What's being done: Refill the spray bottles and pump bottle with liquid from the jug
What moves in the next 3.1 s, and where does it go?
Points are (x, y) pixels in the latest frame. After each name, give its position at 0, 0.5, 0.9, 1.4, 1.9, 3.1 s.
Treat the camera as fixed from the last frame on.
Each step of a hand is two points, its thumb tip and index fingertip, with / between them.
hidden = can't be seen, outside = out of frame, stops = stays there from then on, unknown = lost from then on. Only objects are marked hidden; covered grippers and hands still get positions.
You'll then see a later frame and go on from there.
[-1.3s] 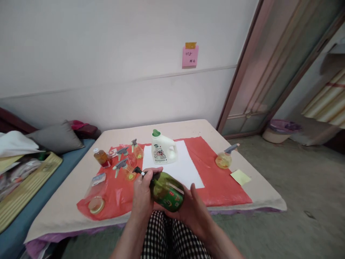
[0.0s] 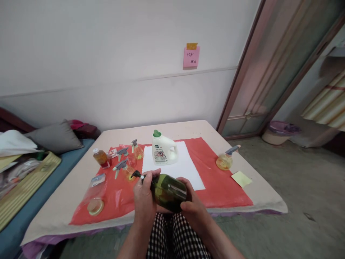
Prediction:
green translucent pump bottle: (169, 192) (178, 169) (171, 135) (165, 127) (156, 124) (176, 170)
black pump head with white tube: (141, 177) (124, 182) (121, 192) (121, 195) (122, 196) (126, 179)
left hand: (149, 171)/(156, 171) (116, 176)/(128, 174) (118, 185)/(124, 186) (122, 189)/(125, 188) (124, 189)/(128, 190) (124, 173)/(129, 173)
right hand: (180, 206)/(178, 180) (188, 175)/(186, 163) (175, 135)/(177, 129) (165, 120)/(167, 119) (152, 124)/(155, 114) (184, 165)/(179, 166)

